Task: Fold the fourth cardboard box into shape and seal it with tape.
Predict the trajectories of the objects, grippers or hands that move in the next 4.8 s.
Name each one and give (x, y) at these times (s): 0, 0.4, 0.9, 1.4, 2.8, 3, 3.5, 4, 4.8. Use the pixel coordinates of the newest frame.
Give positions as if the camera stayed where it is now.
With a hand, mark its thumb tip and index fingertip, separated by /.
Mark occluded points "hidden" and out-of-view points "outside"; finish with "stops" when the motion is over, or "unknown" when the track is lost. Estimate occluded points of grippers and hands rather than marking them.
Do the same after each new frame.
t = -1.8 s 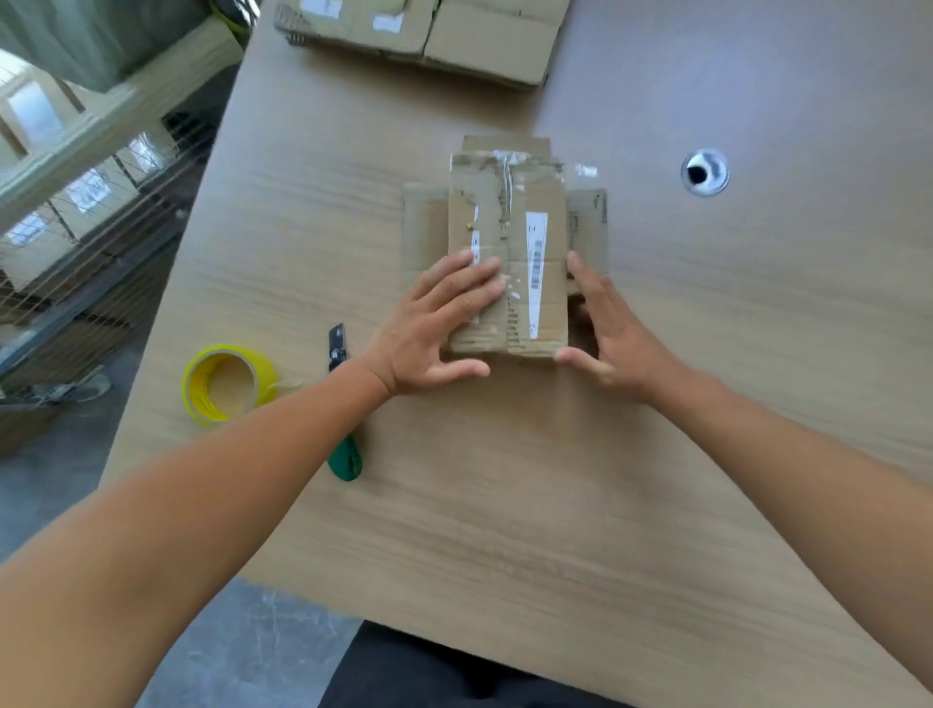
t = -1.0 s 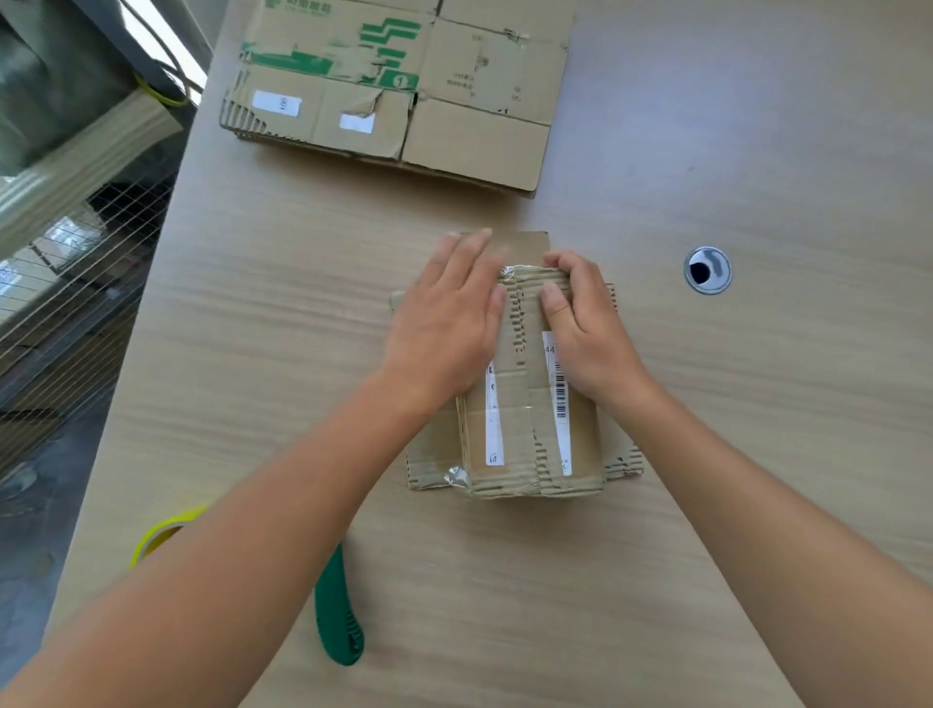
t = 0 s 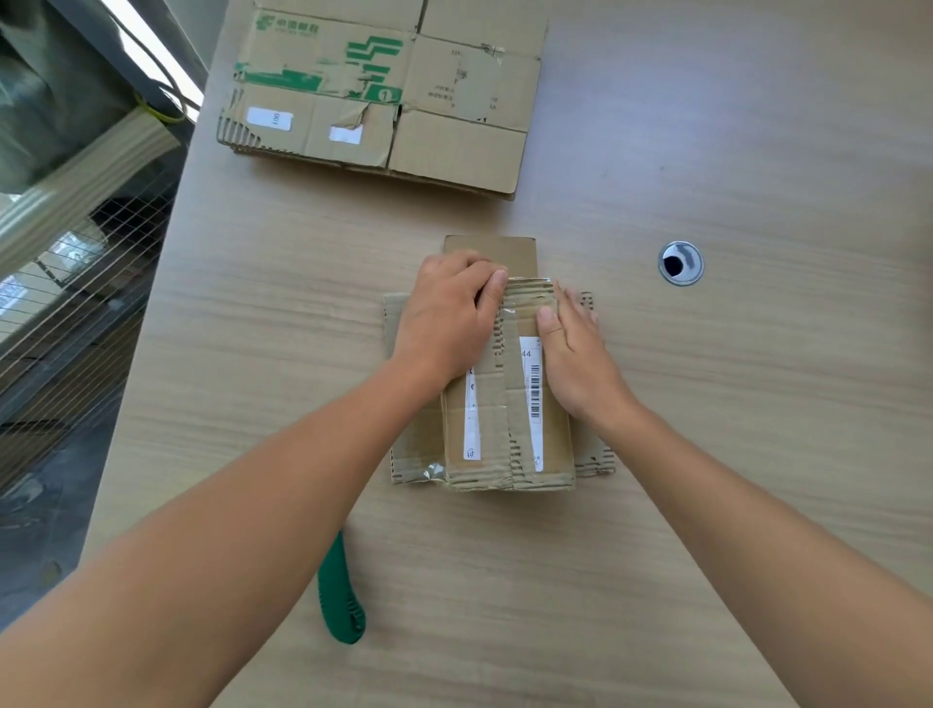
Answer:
cardboard box with barcode label: (504, 380) (497, 355) (495, 356) (510, 275) (606, 631) outside outside outside outside
left hand: (494, 273)/(498, 272) (420, 377)/(387, 339) (469, 426)/(434, 370) (444, 321)/(450, 291) outside outside outside outside outside
right hand: (543, 308)/(543, 281) (530, 328)/(567, 281) (522, 349)/(550, 302) (655, 289)/(646, 266) outside outside outside outside outside

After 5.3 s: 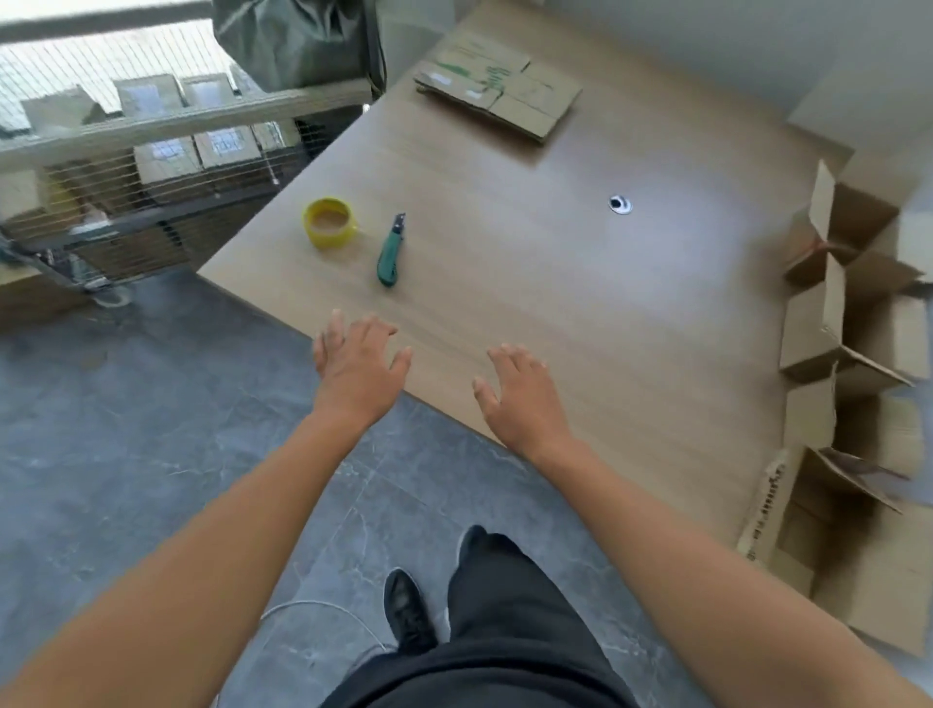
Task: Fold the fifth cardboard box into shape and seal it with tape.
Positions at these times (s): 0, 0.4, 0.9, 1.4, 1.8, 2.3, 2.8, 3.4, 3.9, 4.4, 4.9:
cardboard box with green print: (499, 85) (499, 85) (499, 85) (498, 79) (501, 91) (513, 203) (499, 238) (498, 258) (502, 263) (491, 264) (496, 285)
left hand: (402, 347)/(391, 330) (386, 209)/(377, 197) (444, 86)/(434, 78) (466, 70)/(443, 54) (454, 64)/(441, 57) (429, 95)/(470, 154) (432, 141)/(458, 192) (463, 233)/(459, 200) (452, 257)/(472, 181) (462, 228)/(484, 214) (430, 242)/(476, 247)
right hand: (478, 378)/(491, 347) (453, 246)/(471, 228) (486, 121)/(509, 110) (531, 103)/(555, 111) (554, 106)/(577, 113) (612, 227)/(602, 251) (614, 234)/(600, 260) (534, 276)/(573, 252) (552, 281)/(598, 252) (564, 273)/(558, 260) (560, 297)/(563, 279)

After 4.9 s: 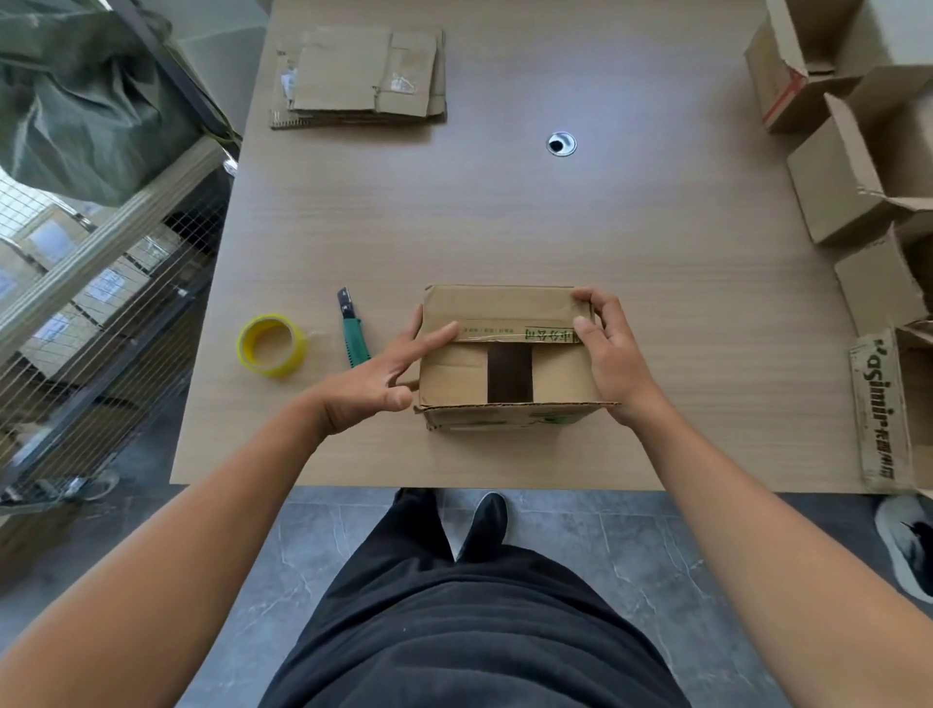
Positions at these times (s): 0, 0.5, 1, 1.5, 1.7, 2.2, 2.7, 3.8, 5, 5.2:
cardboard box with green print: (507, 358) (494, 382) (501, 350) (472, 336) (466, 330) (474, 335) (495, 336) (501, 331) (468, 342) (468, 342)
yellow tape roll: (273, 345) (273, 345) (273, 345) (279, 326) (404, 278) (451, 295) (456, 298) (459, 299) (369, 345) (380, 350)
left hand: (427, 393)/(461, 325) (451, 365)/(428, 339) (458, 314)/(449, 291) (307, 343)/(295, 340) (424, 312)/(415, 311) (463, 329)/(450, 325) (473, 326)/(454, 325) (479, 328)/(462, 327) (409, 319)/(397, 321) (407, 326)/(395, 327)
right hand: (577, 322)/(569, 298) (559, 339)/(549, 318) (490, 347)/(501, 302) (474, 342)/(489, 296) (475, 340)/(495, 294) (499, 318)/(498, 315) (593, 325)/(596, 334) (566, 312)/(583, 316) (517, 311)/(550, 269) (514, 313)/(546, 272)

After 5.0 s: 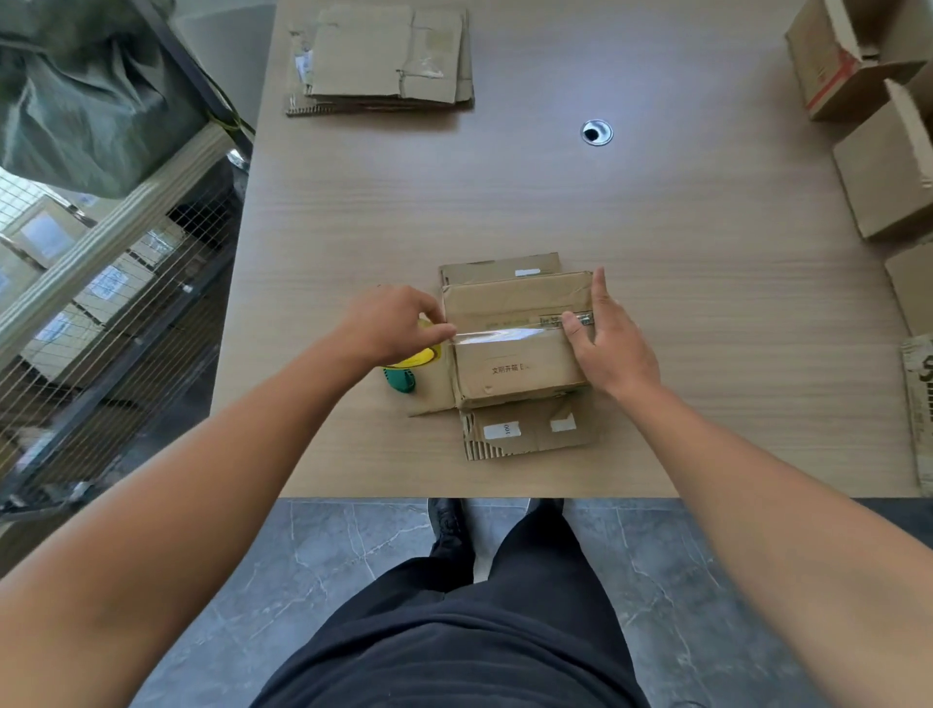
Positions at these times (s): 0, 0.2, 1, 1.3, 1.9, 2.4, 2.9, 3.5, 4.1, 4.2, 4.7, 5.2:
cardboard box with green print: (518, 347) (521, 346) (540, 305) (557, 294) (561, 296) (558, 293) (548, 286) (543, 285) (552, 289) (542, 283) (527, 274) (514, 260)
yellow tape roll: (413, 352) (417, 357) (443, 277) (441, 277) (439, 276) (427, 281) (392, 311) (397, 229) (445, 259) (442, 268) (441, 308) (425, 352)
green utility knife: (398, 377) (398, 377) (398, 377) (398, 377) (455, 377) (490, 300) (468, 313) (513, 307) (519, 271) (517, 274) (542, 288) (521, 281)
left hand: (455, 324)/(440, 326) (452, 331)/(437, 331) (475, 279)/(482, 249) (484, 274)/(485, 244) (485, 270)/(489, 240) (451, 278)/(452, 275) (441, 295)/(433, 296) (448, 255)/(425, 232) (474, 298)/(455, 263) (473, 308)/(450, 273) (474, 331)/(453, 325) (454, 329)/(478, 331)
right hand: (568, 314)/(601, 268) (564, 316)/(597, 271) (539, 277)/(567, 237) (437, 391)/(446, 353) (454, 397)/(461, 406) (490, 316)/(506, 327) (470, 323)/(488, 338) (493, 317)/(514, 317) (486, 304)/(536, 288) (491, 309)/(533, 292) (532, 316)/(530, 268) (468, 335)/(486, 329)

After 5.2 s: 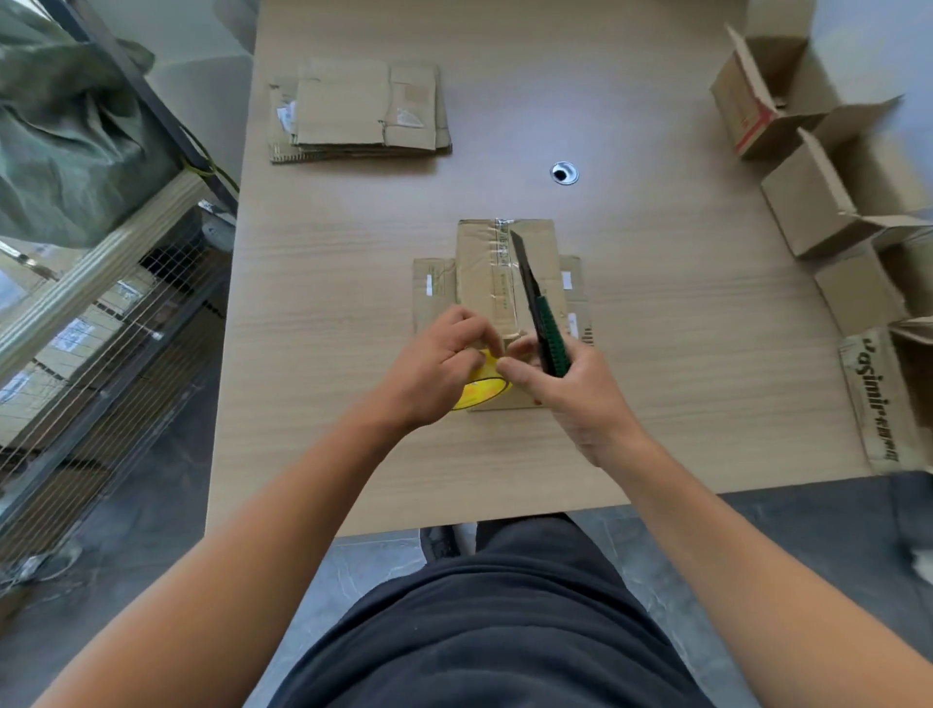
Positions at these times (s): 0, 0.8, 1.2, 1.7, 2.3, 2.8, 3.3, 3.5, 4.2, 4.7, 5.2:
cardboard box with green print: (506, 292) (506, 292) (506, 292) (506, 292) (506, 292) (506, 292) (499, 279) (498, 277) (494, 273) (493, 270) (487, 269)
yellow tape roll: (477, 384) (602, 432) (477, 429) (404, 347) (421, 330) (435, 328) (398, 356) (402, 356) (435, 303) (454, 312) (460, 311)
green utility knife: (541, 314) (694, 356) (792, 366) (644, 318) (583, 306) (600, 270) (470, 339) (468, 352) (522, 322) (569, 292) (598, 272)
left hand: (478, 360)/(502, 360) (604, 430)/(595, 417) (514, 418)/(493, 407) (436, 331)/(422, 331) (448, 329)/(430, 335) (464, 325)/(442, 334) (420, 334)/(411, 339) (422, 329)/(411, 334) (459, 315)/(439, 296) (485, 333)/(457, 302) (515, 322)/(473, 294)
right hand: (496, 365)/(507, 358) (634, 398)/(656, 412) (722, 380)/(741, 384) (600, 336)/(618, 340) (565, 323)/(564, 323) (585, 283)/(589, 301) (471, 346)/(486, 363) (465, 360)/(481, 388) (504, 343)/(494, 319) (548, 297)/(560, 272) (552, 295)/(573, 298)

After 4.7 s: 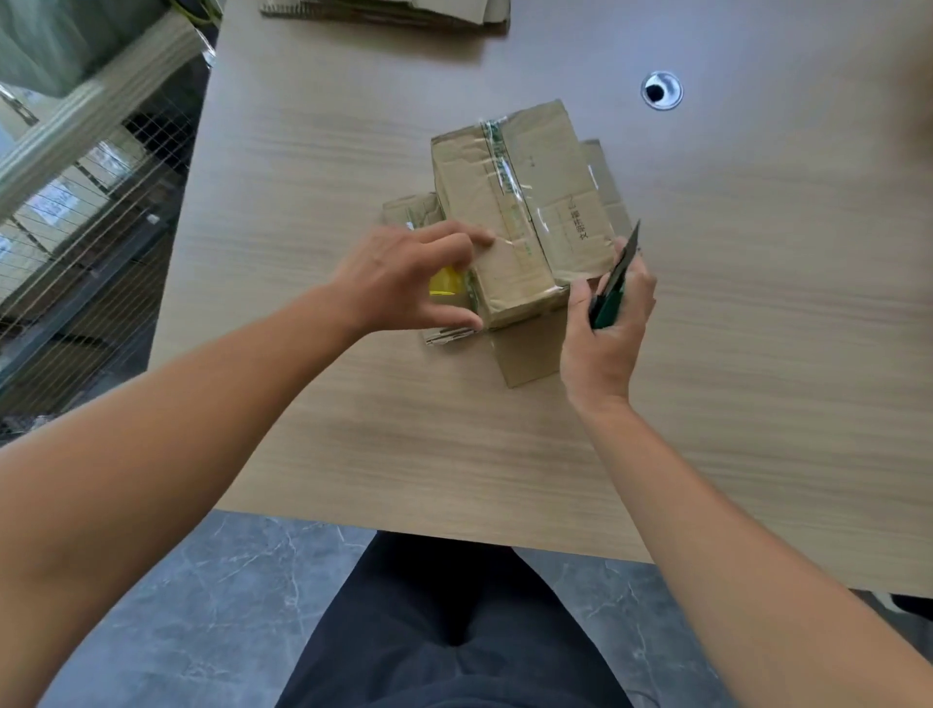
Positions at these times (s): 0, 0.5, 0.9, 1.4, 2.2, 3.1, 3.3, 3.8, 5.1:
cardboard box with green print: (522, 222) (514, 218) (504, 215) (508, 216) (509, 259) (490, 270) (488, 283) stops
yellow tape roll: (445, 280) (452, 280) (458, 281) (465, 281) (314, 180) (334, 363) (320, 423) outside (288, 495)
green utility knife: (612, 286) (665, 261) (662, 265) (655, 269) (592, 319) (583, 285) (593, 322) (600, 648) (661, 490)
left hand: (481, 317)/(452, 266) (524, 312)/(477, 259) (530, 308)/(475, 258) (519, 307)/(467, 274) (412, 188)/(380, 167) (400, 350)/(388, 343) (369, 382)/(377, 396) (457, 675)/(482, 706) (335, 494)/(334, 487)
right hand: (583, 284)/(608, 251) (592, 277)/(619, 289) (607, 263)/(607, 251) (594, 262)/(596, 253) (551, 326)/(565, 336) (530, 302)/(554, 290) (552, 337)/(566, 353) (495, 689)/(504, 646) (567, 499)/(561, 534)

